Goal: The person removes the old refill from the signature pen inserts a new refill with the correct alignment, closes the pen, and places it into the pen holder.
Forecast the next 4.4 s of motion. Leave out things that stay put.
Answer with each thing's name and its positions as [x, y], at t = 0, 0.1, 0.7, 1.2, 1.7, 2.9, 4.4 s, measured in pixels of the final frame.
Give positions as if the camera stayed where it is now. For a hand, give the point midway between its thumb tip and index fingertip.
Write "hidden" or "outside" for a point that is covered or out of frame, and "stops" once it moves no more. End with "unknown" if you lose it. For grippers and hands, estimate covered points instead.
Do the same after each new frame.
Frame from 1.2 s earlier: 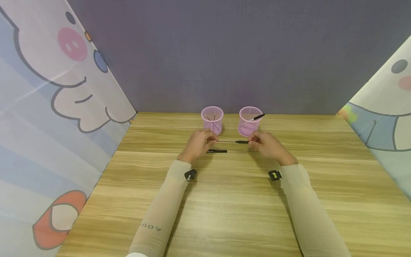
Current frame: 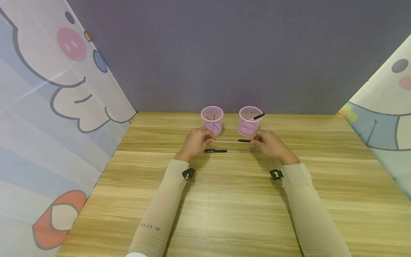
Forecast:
thin pen refill: [224, 140] [223, 140] [220, 142] [217, 145] [214, 146] stops
left hand: [213, 141] [213, 141] [210, 143] [207, 146] [204, 147] [203, 145] [204, 112]

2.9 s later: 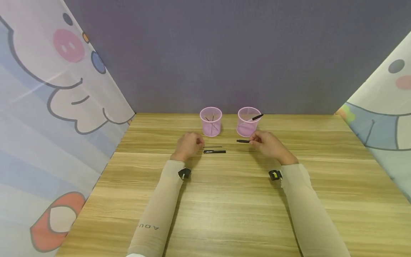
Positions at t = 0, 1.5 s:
left hand: [202, 146] [203, 113]

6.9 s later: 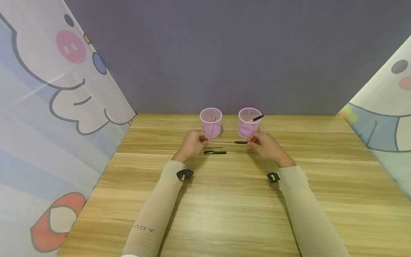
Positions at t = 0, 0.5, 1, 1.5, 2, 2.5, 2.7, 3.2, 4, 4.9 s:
left hand: [210, 144] [211, 144] [212, 144] [213, 144] [213, 144] [214, 144] [214, 144] [216, 145] [218, 146] [220, 147]

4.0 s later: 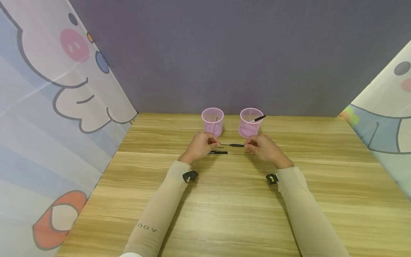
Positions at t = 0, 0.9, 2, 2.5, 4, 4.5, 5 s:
black pen grip and tip section: [237, 146] [236, 146] [241, 144] [241, 143] [244, 141] stops
left hand: [219, 146] [221, 147] [214, 150] [212, 153] [211, 150] stops
right hand: [247, 148] [246, 148] [251, 146] [251, 145] [254, 143] stops

